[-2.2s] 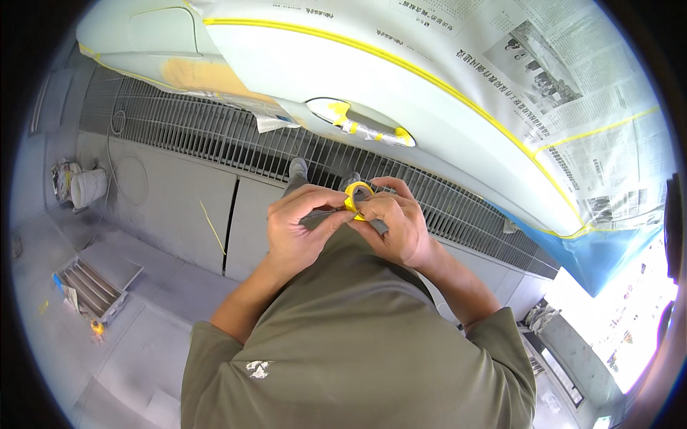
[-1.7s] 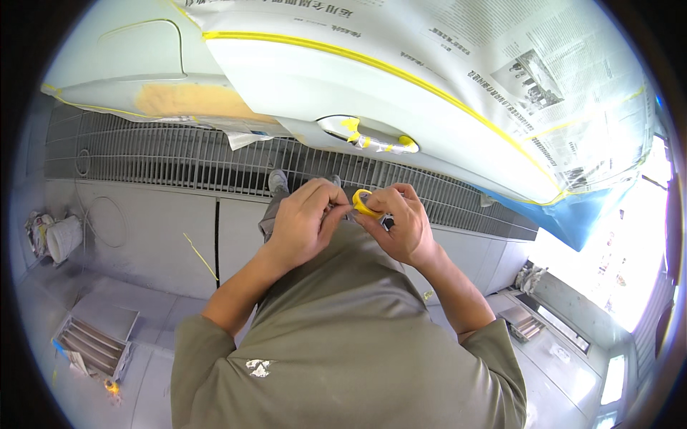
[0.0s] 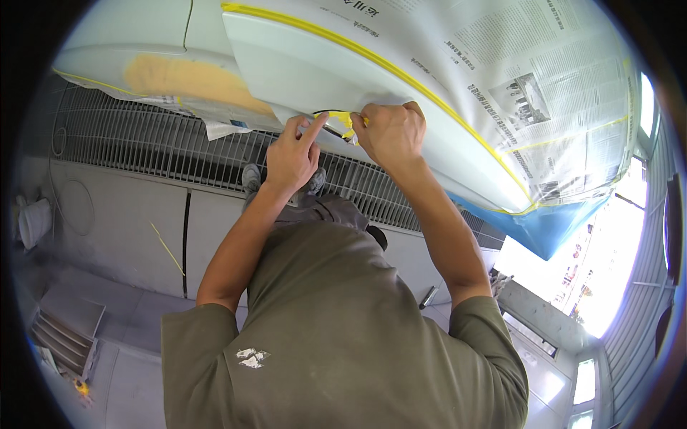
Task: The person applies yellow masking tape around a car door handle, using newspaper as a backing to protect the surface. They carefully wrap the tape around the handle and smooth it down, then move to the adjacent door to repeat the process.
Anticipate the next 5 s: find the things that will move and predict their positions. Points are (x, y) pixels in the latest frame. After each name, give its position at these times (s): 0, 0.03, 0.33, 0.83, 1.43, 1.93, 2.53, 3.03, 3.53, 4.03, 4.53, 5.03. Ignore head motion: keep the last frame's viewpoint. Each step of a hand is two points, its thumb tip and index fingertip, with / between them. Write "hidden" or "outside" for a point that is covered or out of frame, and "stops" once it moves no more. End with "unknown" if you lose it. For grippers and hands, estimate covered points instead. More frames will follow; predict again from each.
yellow masking tape roll: (366, 122) (366, 123) (362, 126) (369, 134) (358, 136) (381, 153) (363, 138) (355, 134) (362, 137) (395, 150) (338, 158) (352, 164)
left hand: (311, 141)/(325, 116) (311, 141)/(326, 115) (313, 139)/(332, 113) (314, 147)/(342, 118) (313, 148)/(343, 119) (327, 151)/(351, 123) (327, 124)/(325, 119) (316, 123)/(319, 111) (316, 144)/(341, 118) (330, 144)/(347, 126) (305, 159)/(326, 134) (333, 167)/(335, 155)
right hand: (355, 116)/(368, 122) (356, 116)/(369, 123) (354, 119)/(367, 130) (361, 126)/(365, 128) (355, 128)/(356, 133) (376, 163)/(374, 145) (354, 132)/(357, 134) (350, 124)/(354, 129) (357, 127)/(360, 131) (383, 135)/(383, 134) (346, 151)/(349, 123) (358, 171)/(357, 156)

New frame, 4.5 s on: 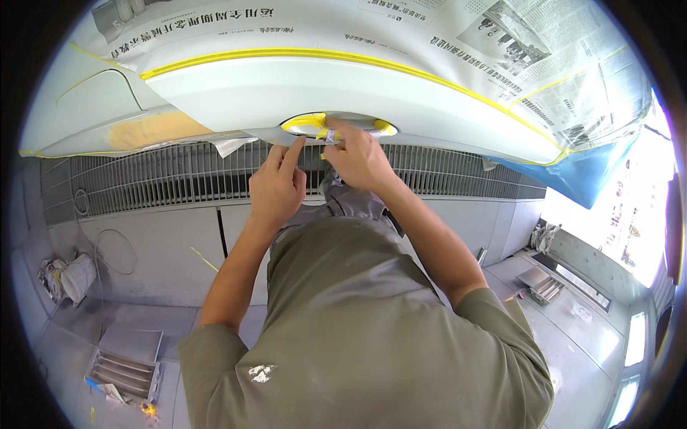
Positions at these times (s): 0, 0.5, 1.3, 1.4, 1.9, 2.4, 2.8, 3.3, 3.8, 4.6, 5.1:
yellow masking tape roll: (326, 157) (335, 164) (351, 130) (348, 130) (348, 130) (381, 173) (353, 171) (351, 158) (355, 135) (419, 137) (402, 139)
left hand: (294, 167)/(304, 138) (319, 170)/(319, 157) (299, 129)/(292, 127) (296, 129)/(287, 126) (317, 159)/(328, 120) (279, 160)/(298, 121) (307, 172)/(301, 138) (311, 164)/(308, 161) (287, 130)/(284, 132) (306, 159)/(317, 130) (354, 162)/(369, 128)
right hand: (331, 148)/(329, 117) (340, 171)/(333, 156) (339, 125)/(343, 126) (338, 125)/(342, 127) (340, 120)/(342, 121) (363, 161)/(362, 155) (354, 184)/(344, 166) (343, 167)/(337, 152) (342, 130)/(345, 129) (405, 131)/(407, 127) (392, 131)/(396, 135)

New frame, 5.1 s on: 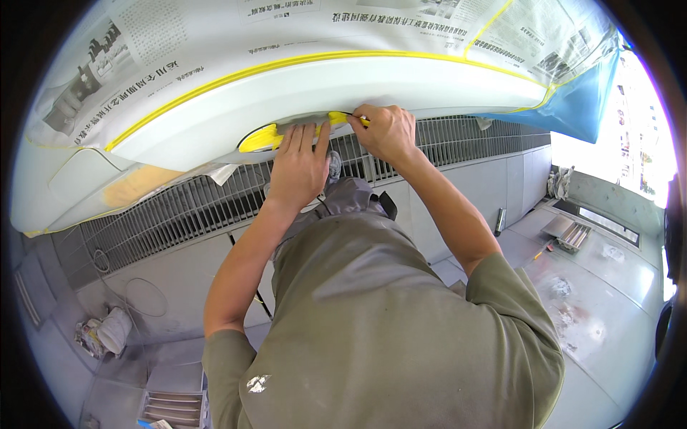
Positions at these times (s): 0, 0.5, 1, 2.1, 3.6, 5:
yellow masking tape roll: (365, 122) (360, 124) (381, 151) (352, 136) (376, 127) (349, 149)
left hand: (325, 159)/(327, 123) (315, 147)/(339, 115) (310, 150)/(343, 123) (247, 153)/(246, 157) (285, 172)/(275, 145) (304, 163)/(310, 127)
right hand: (352, 118)/(359, 120) (354, 114)/(358, 118) (370, 141)/(372, 139) (334, 132)/(336, 129) (359, 121)/(363, 121) (345, 152)/(340, 117)

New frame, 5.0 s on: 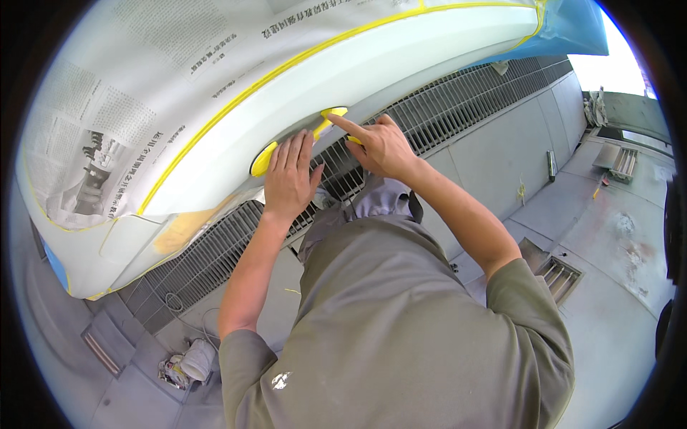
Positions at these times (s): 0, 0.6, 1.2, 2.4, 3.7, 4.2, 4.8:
yellow masking tape roll: (355, 139) (356, 138) (352, 145) (343, 111) (326, 109) (323, 106) (345, 94)
left hand: (320, 166)/(310, 133) (291, 187)/(269, 172) (296, 175)/(259, 192) (238, 164)/(236, 172) (265, 148)/(263, 147) (297, 138)/(271, 135) (325, 115)/(320, 104)
right hand: (354, 144)/(334, 113) (356, 139)/(333, 106) (349, 154)/(344, 117) (316, 116)/(318, 106) (307, 118)/(308, 109) (309, 113)/(310, 105) (339, 96)/(345, 90)

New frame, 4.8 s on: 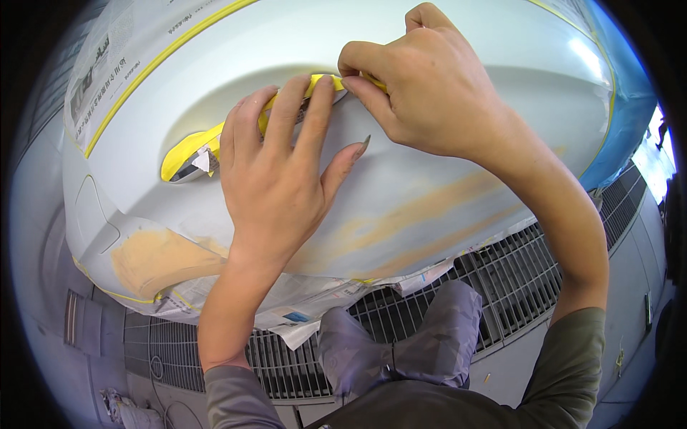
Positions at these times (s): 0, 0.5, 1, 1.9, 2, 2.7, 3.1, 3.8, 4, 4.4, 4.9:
yellow masking tape roll: (377, 84) (401, 77) (298, 118) (386, 82) (389, 84) (383, 100) (433, 86) (377, 52) (324, 134) (274, 133) (298, 108)
left hand: (348, 147)/(323, 88) (353, 162)/(350, 98) (209, 191)/(198, 198) (279, 164)/(237, 120) (283, 162)/(240, 116) (344, 146)/(322, 94) (350, 145)/(337, 97) (251, 190)/(203, 145) (268, 213)/(221, 173) (205, 196)/(195, 199) (192, 163)/(186, 171)
right hand: (363, 81)/(378, 78) (408, 90)/(381, 57) (301, 152)/(253, 136) (337, 81)/(339, 75) (346, 81)/(348, 75) (346, 84)/(351, 89) (387, 60)/(386, 60) (339, 87)/(345, 33) (345, 165)/(283, 141) (278, 165)/(242, 158) (269, 112)/(276, 106)

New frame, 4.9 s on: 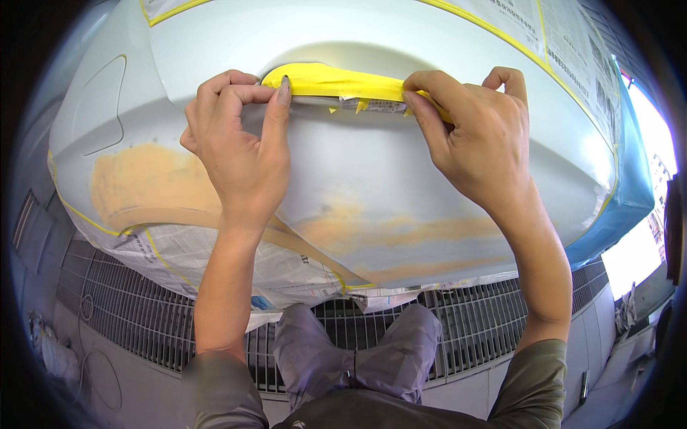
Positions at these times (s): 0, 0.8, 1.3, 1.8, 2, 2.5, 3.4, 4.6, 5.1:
yellow masking tape roll: (441, 110) (477, 123) (497, 120) (552, 177) (497, 166) (446, 138) (449, 132) (495, 121) (489, 122)
left hand: (290, 92)/(273, 97) (373, 154)/(369, 90) (426, 161)/(440, 106) (430, 149)/(454, 108) (446, 193)/(469, 151) (288, 143)/(279, 139) (279, 91)/(271, 87) (405, 95)/(402, 52) (447, 104)/(450, 66)
right hand: (414, 97)/(422, 96) (448, 107)/(457, 107) (473, 116)/(469, 110) (539, 148)/(538, 126) (484, 187)/(478, 151) (421, 155)/(409, 131) (418, 117)/(423, 115) (466, 121)/(469, 119) (465, 123)/(463, 119)

